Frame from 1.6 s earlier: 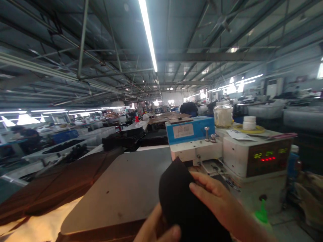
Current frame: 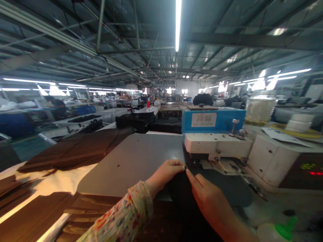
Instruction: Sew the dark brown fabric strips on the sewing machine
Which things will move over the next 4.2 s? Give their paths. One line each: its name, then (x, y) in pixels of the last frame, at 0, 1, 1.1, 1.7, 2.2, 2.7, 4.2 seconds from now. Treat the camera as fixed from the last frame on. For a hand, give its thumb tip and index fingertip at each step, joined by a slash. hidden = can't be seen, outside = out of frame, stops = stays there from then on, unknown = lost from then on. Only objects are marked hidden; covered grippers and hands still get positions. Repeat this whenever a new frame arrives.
dark brown fabric strip: (188, 204) (196, 208) (199, 210) (205, 208) (205, 207) (205, 205) (204, 200)
left hand: (188, 169)/(186, 171) (190, 177)/(191, 176) (191, 179)/(192, 175) (194, 178)/(192, 167) (193, 177)/(193, 168) stops
right hand: (196, 184)/(185, 172) (201, 177)/(193, 174) (200, 174)/(193, 169) (197, 164)/(193, 163) stops

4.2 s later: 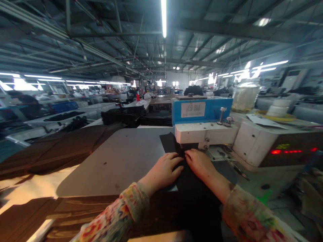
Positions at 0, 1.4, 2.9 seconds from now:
dark brown fabric strip: (194, 187) (190, 179) (172, 143)

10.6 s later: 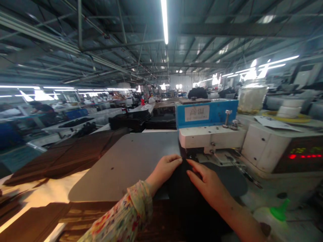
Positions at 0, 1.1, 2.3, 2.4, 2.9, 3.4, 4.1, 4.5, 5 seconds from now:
dark brown fabric strip: (188, 198) (197, 201) (199, 198) (199, 198) (198, 195) (197, 192) (194, 186) (194, 183) (194, 181)
left hand: (183, 161)/(184, 165) (184, 165)/(186, 165) (190, 169)/(189, 165) stops
right hand: (190, 171)/(185, 160) (196, 167)/(189, 166) (192, 159)/(189, 158) stops

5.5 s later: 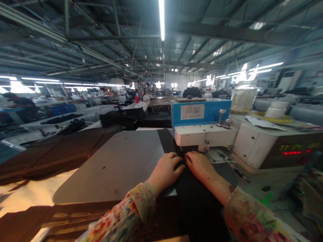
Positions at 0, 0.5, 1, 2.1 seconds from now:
dark brown fabric strip: (187, 175) (184, 167) (174, 149) (162, 139)
left hand: (185, 167)/(185, 162) (185, 167)/(185, 162) (187, 170)/(185, 161) (165, 149)/(166, 150)
right hand: (187, 157)/(185, 157) (187, 157)/(185, 157) (187, 157)/(185, 157) (190, 170)/(184, 166)

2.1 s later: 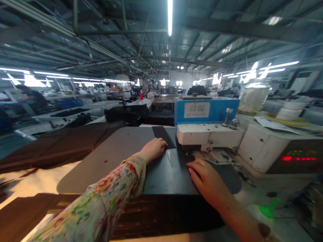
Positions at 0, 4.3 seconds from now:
left hand: (166, 147)/(168, 147) (160, 215)/(168, 181)
right hand: (191, 169)/(185, 165) (220, 162)/(202, 153)

